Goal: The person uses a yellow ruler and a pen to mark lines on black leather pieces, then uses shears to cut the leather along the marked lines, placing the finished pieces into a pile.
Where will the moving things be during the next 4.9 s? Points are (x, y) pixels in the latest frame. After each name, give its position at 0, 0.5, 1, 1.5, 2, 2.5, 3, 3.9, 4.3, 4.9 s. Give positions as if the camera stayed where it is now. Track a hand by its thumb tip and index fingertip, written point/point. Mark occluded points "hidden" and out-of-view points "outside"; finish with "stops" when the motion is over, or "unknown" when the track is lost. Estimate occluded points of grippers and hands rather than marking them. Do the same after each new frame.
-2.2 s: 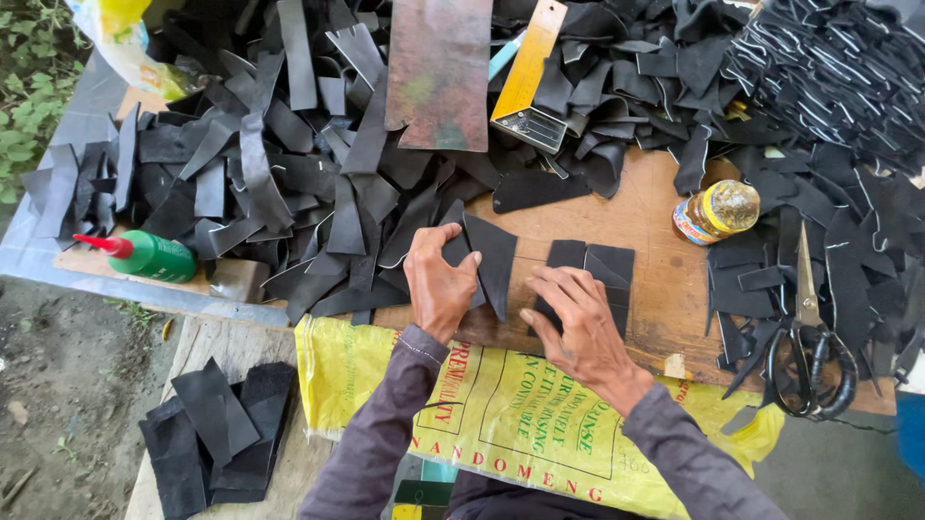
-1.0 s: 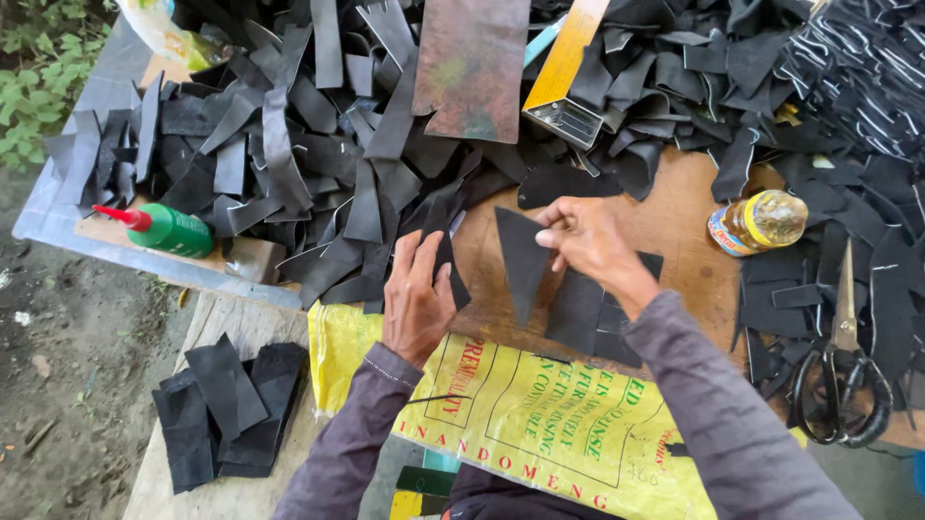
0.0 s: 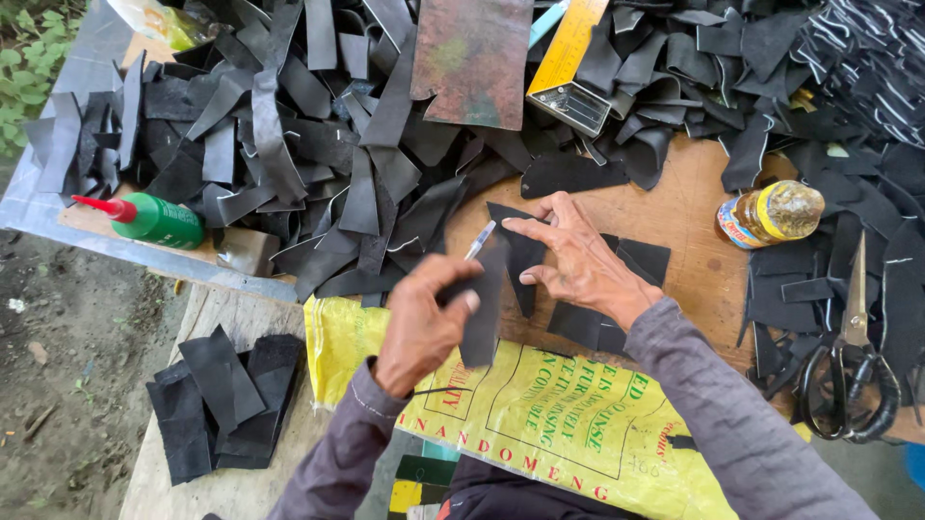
black angular leather piece: (481, 300) (466, 278) (476, 276) (481, 276) stops
left hand: (470, 304)/(473, 272) (462, 283)/(459, 248) (469, 296)/(463, 246) (477, 304)/(464, 251) (480, 307)/(469, 252) (473, 307)/(471, 250) (483, 312)/(470, 252) (494, 314)/(474, 242) stops
right hand: (525, 287)/(506, 227) (522, 297)/(503, 225) (527, 304)/(504, 229) (526, 306)/(503, 228) (527, 308)/(502, 227) (527, 309)/(502, 231) (525, 309)/(502, 229) (519, 316)/(504, 228) stops

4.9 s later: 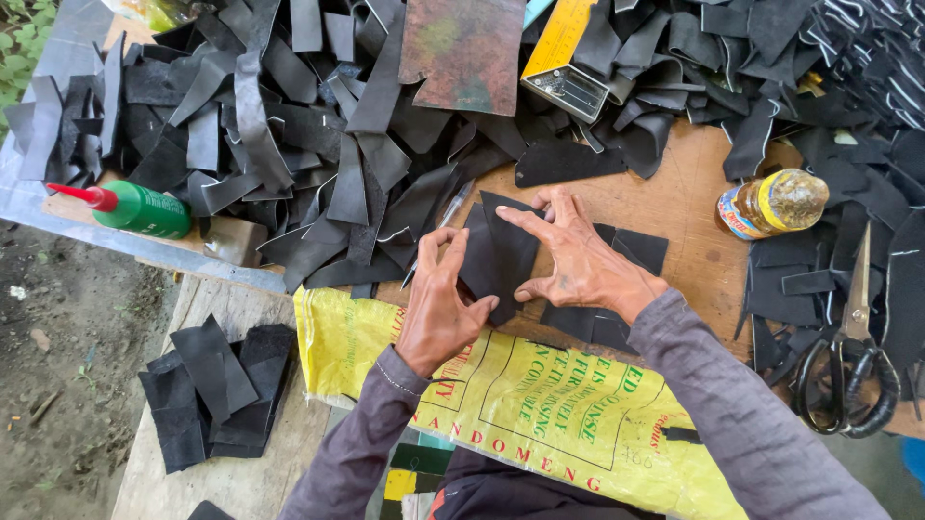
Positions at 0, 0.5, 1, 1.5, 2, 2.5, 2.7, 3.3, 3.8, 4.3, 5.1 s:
black triangular leather piece: (513, 243) (514, 243) (541, 248) (571, 250) (572, 254) (570, 257) (574, 259) (574, 272) (573, 287) (565, 314) (564, 318)
black angular leather piece: (483, 263) (482, 263) (490, 266) (501, 273) (500, 285) (499, 286) (506, 287) (512, 305) (513, 314) (509, 341) (511, 345)
left hand: (492, 302)/(463, 229) (494, 296)/(459, 233) (501, 311)/(486, 240) (524, 325)/(487, 253) (522, 333)/(494, 248) (516, 319)/(496, 253) (521, 323)/(501, 258) (524, 335)/(510, 269) (527, 326)/(518, 281) (524, 346)/(528, 296) (526, 330)/(529, 294)
right hand: (519, 304)/(498, 214) (520, 300)/(501, 211) (542, 266)/(547, 233) (542, 325)/(556, 262) (540, 338)/(557, 262) (548, 332)/(550, 275) (549, 334)/(555, 277) (554, 352)/(561, 286) (551, 338)/(558, 288) (556, 361)/(560, 302) (549, 342)/(558, 304)

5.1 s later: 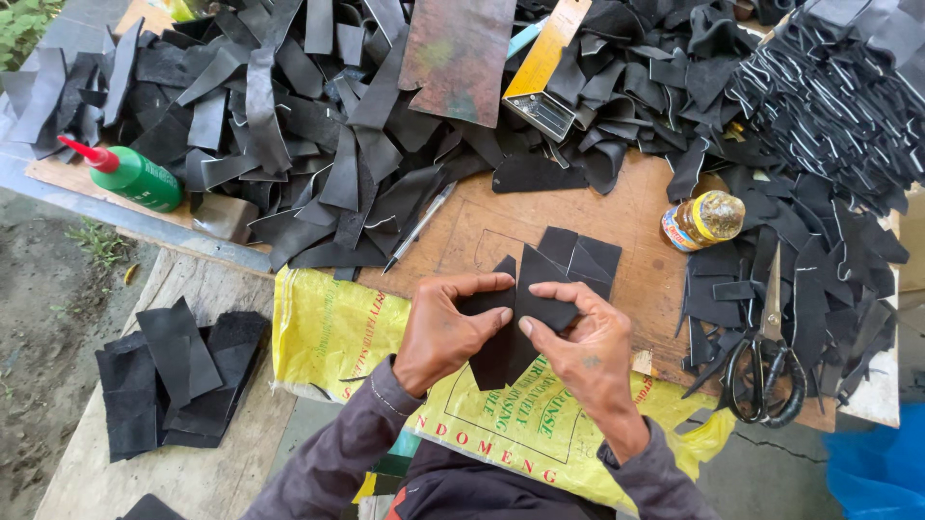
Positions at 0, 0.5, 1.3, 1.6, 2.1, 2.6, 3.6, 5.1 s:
black triangular leather piece: (541, 300) (544, 319) (538, 341) (535, 338) (531, 340) (522, 312) (499, 233) (497, 231)
black angular leather piece: (493, 325) (499, 345) (497, 362) (494, 359) (492, 362) (487, 330) (470, 251) (473, 244)
yellow try square ruler: (543, 58) (543, 58) (543, 58) (543, 58) (543, 58) (543, 58) (543, 58) (570, 30)
left hand: (507, 311)/(510, 280) (513, 325)/(517, 290) (506, 323)/(511, 280) (506, 309)/(506, 287) (505, 316)/(504, 300) (482, 305)/(472, 274) (462, 258)/(450, 231) (562, 96)/(551, 77)
right hand: (527, 321)/(535, 289) (536, 329)/(538, 296) (529, 327)/(540, 284) (528, 323)/(534, 296) (524, 329)/(529, 307) (510, 294)/(514, 264) (510, 276)/(514, 235) (496, 300)/(516, 231)

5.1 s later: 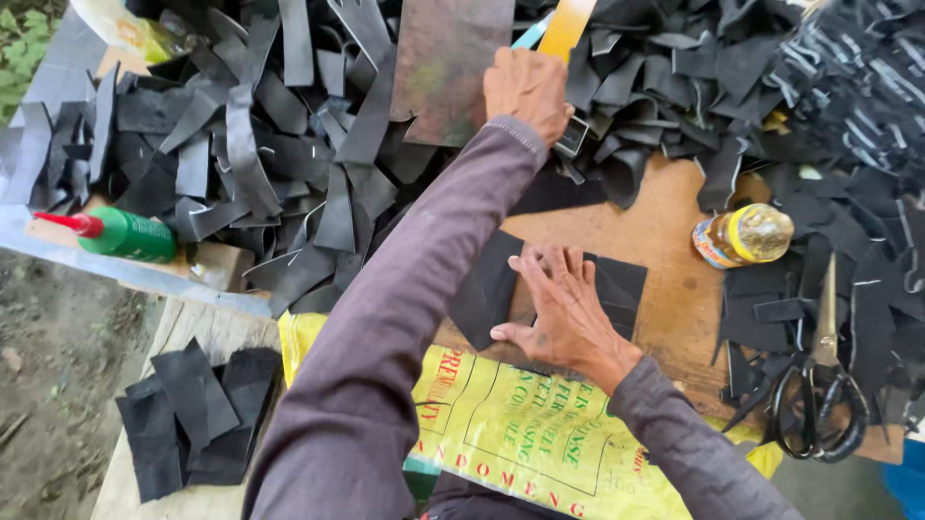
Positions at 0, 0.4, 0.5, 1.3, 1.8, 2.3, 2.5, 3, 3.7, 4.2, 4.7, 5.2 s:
black triangular leather piece: (502, 272) (502, 272) (502, 272) (502, 272) (487, 274) (536, 276) (523, 293) (506, 297) stops
black angular leather piece: (476, 300) (476, 300) (476, 300) (476, 300) (456, 296) (527, 309) (506, 324) (480, 287) stops
yellow try square ruler: (564, 36) (526, 90) (462, 157) (362, 407) (366, 362) (358, 370) (358, 369) (440, 384) (490, 321) (492, 316) (491, 313) (492, 309)
left hand: (565, 99)/(551, 79) (499, 103)/(482, 104) (425, 224)/(400, 231) (326, 457)/(323, 448) (343, 419)/(338, 416) (335, 419)/(328, 414) (335, 422)/(326, 416) (409, 423)/(423, 434) (476, 365)/(478, 363) (472, 364)/(475, 363) (474, 362)/(478, 364) (477, 372)/(476, 362)
right hand: (499, 336)/(518, 260) (517, 296)/(516, 267) (532, 272)/(531, 258) (519, 219)/(500, 216) (483, 271)/(485, 219) (569, 320)/(584, 281) (544, 347)/(561, 314) (541, 357)/(555, 326) (509, 306)/(506, 268) (510, 297)/(508, 257) (508, 293)/(507, 257) (506, 366)/(507, 253)

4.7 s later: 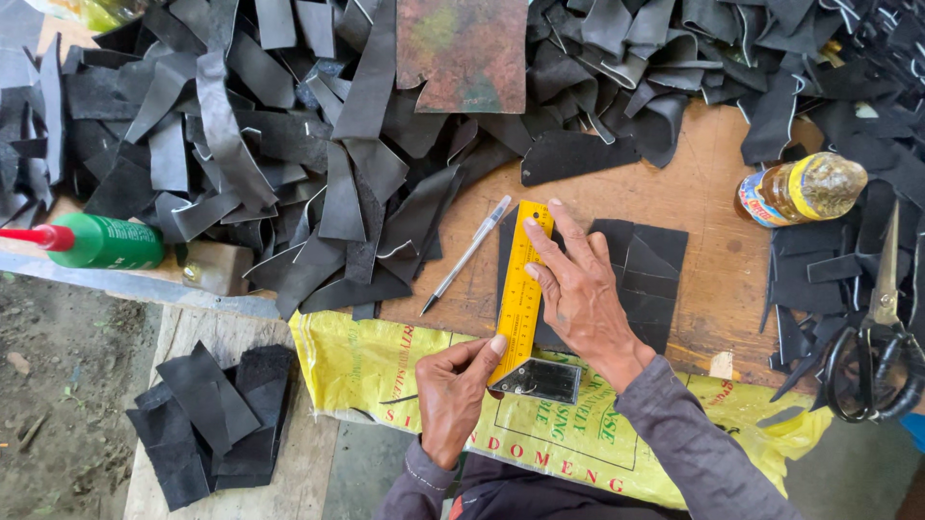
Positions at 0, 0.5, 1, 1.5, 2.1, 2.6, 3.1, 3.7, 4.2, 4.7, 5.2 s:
rusty rectangular plate: (462, 45) (462, 45) (462, 45) (462, 45) (462, 45) (462, 45) (462, 45) outside outside outside outside
light blue craft knife: outside outside outside outside outside outside outside outside outside outside (508, 234)
left hand: (499, 342)/(502, 342) (503, 352)/(500, 339) (500, 347)/(497, 337) (499, 349)/(498, 340) (499, 350)/(500, 344) (490, 349)/(492, 352) (484, 357)/(476, 354) outside outside outside (510, 243)/(509, 236)
right hand: (534, 265)/(530, 225) (535, 344)/(530, 220) (540, 347)/(526, 224) (522, 317)/(529, 227) (519, 339)/(530, 229) (501, 336)/(503, 219) (501, 331)/(513, 210) (513, 330)/(528, 207) (515, 324)/(529, 198) (514, 329)/(525, 207) (518, 327)/(525, 212)

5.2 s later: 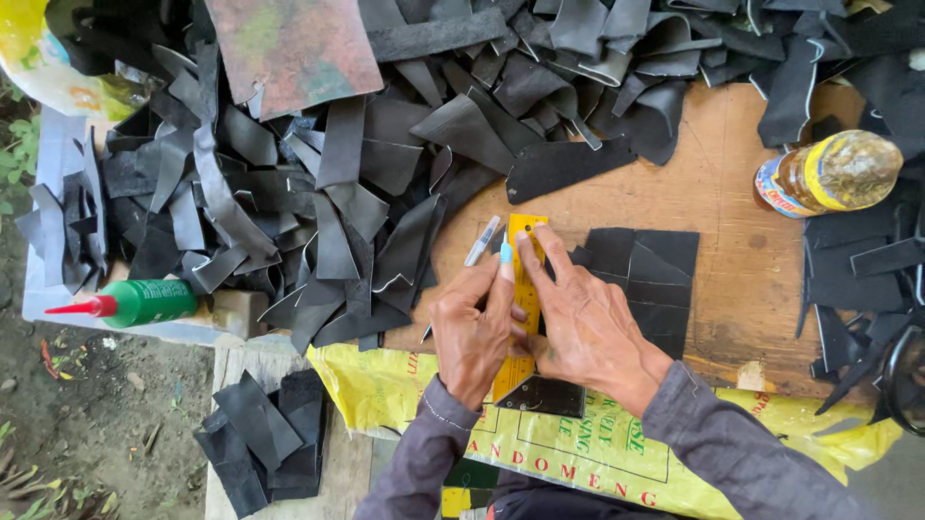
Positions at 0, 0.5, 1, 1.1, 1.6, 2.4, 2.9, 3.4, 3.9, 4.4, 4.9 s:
light blue craft knife: (506, 256) (505, 255) (508, 255) (507, 258) (504, 279) (495, 388) (493, 400) (499, 274) (509, 250) (509, 254) (503, 301)
left hand: (506, 268)/(508, 257) (504, 263)/(502, 254) (508, 268)/(508, 272) (509, 272)/(508, 277) (506, 297)/(505, 300) (492, 410)/(493, 402) (491, 420)/(491, 411) (493, 291)/(492, 283) (505, 257)/(509, 254) (511, 273)/(511, 276) (503, 322)/(503, 325)

